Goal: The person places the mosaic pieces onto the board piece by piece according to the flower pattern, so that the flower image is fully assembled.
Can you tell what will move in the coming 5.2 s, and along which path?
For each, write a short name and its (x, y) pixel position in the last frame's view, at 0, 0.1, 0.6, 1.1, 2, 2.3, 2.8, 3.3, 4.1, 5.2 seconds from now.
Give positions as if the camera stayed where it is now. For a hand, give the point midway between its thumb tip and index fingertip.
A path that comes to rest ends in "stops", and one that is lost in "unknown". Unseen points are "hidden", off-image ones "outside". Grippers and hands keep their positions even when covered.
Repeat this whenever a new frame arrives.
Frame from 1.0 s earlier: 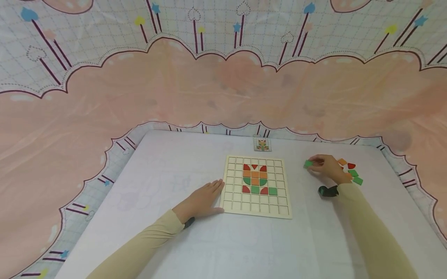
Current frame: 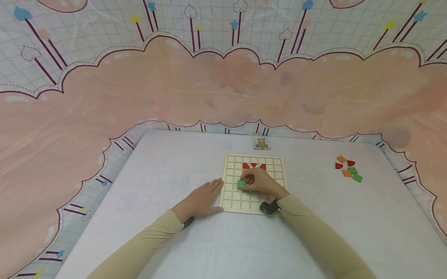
green square tile: (358, 178) (358, 178) (358, 178) (358, 178) (358, 178) (358, 178) (358, 178) (358, 178) (357, 177) (322, 174)
right hand: (237, 185) (236, 186) (235, 187) (235, 188) (243, 181) (268, 173) (313, 164) (344, 163) (352, 178) (317, 176)

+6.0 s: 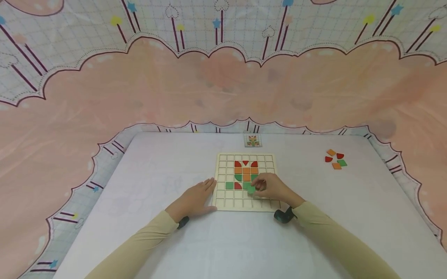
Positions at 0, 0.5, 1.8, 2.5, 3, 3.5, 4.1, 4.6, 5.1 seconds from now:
right hand: (248, 191) (244, 194) (306, 161) (339, 153) (333, 164) (330, 166) (330, 173) stops

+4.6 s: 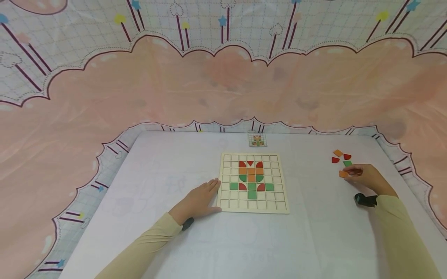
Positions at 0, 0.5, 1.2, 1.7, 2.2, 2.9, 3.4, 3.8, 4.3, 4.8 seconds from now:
orange square tile: (343, 174) (341, 174) (297, 170) (268, 187) (261, 194) stops
right hand: (337, 175) (335, 175) (293, 172) (265, 189) (257, 196) (257, 196) (276, 182) (312, 161) (337, 147) (336, 148)

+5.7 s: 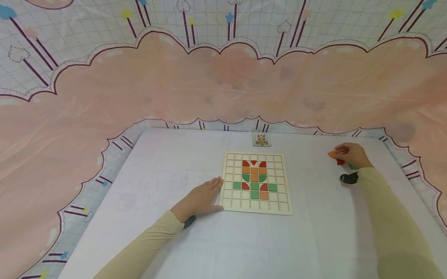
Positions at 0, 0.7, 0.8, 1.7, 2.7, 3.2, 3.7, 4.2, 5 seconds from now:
orange square tile: (332, 154) (318, 158) (318, 159) (315, 162) (280, 168) (257, 178) (247, 190) (245, 193) (246, 194)
right hand: (330, 154) (314, 158) (314, 160) (311, 163) (275, 170) (254, 180) (242, 191) (240, 195) (246, 195)

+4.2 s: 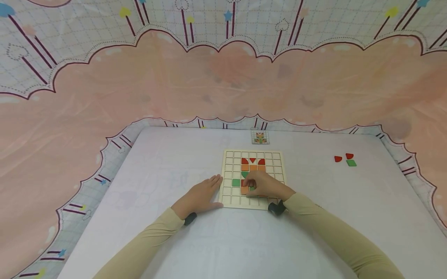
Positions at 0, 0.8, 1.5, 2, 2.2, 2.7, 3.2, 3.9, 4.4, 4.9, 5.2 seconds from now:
red quarter-circle tile: (338, 159) (338, 159) (338, 159) (338, 159) (338, 159) (338, 159) (338, 159) (333, 161) (331, 162) stops
right hand: (240, 192) (245, 192) (282, 171) (325, 156) (335, 154) (336, 156) (335, 159) (328, 163) (326, 163) stops

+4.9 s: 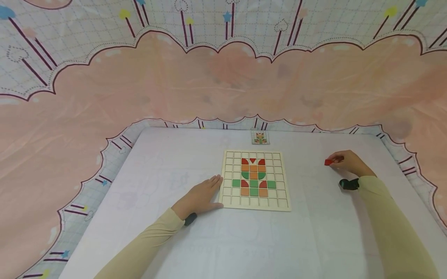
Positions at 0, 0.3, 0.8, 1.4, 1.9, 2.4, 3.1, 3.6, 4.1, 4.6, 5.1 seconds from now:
red quarter-circle tile: (329, 162) (328, 162) (321, 164) (320, 165) (320, 165) (305, 169) (274, 190) stops
right hand: (324, 164) (323, 164) (320, 166) (315, 167) (316, 167) (301, 171) (269, 191) (268, 193) (268, 193) (282, 182) (327, 156)

